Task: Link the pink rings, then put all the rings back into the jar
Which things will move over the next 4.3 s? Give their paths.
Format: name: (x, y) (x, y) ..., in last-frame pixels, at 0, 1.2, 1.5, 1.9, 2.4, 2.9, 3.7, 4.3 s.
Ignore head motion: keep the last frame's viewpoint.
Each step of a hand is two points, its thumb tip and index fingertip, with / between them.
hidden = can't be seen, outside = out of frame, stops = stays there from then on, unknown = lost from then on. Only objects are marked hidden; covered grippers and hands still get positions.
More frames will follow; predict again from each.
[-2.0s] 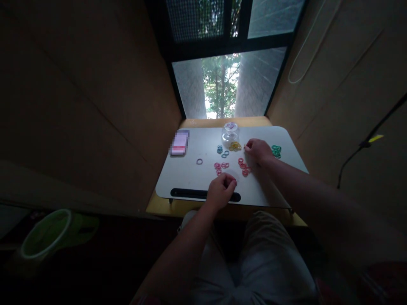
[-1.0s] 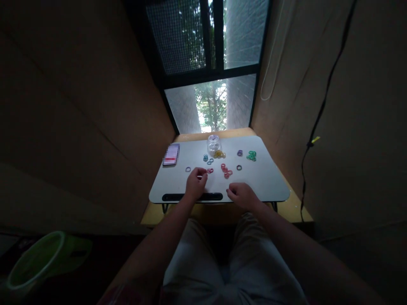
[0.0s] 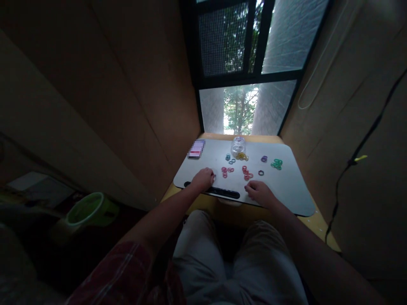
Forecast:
small pinkish-purple linked ring: (214, 176) (240, 190) (240, 187) (240, 187) (240, 187) (240, 187) (241, 189) (240, 191)
left hand: (214, 177)/(214, 177) (237, 188)/(238, 188) (238, 187)/(237, 188) (239, 187)/(237, 188) (239, 187)/(236, 189) (239, 187)/(236, 189) (237, 189)/(236, 190) (238, 191)/(238, 192)

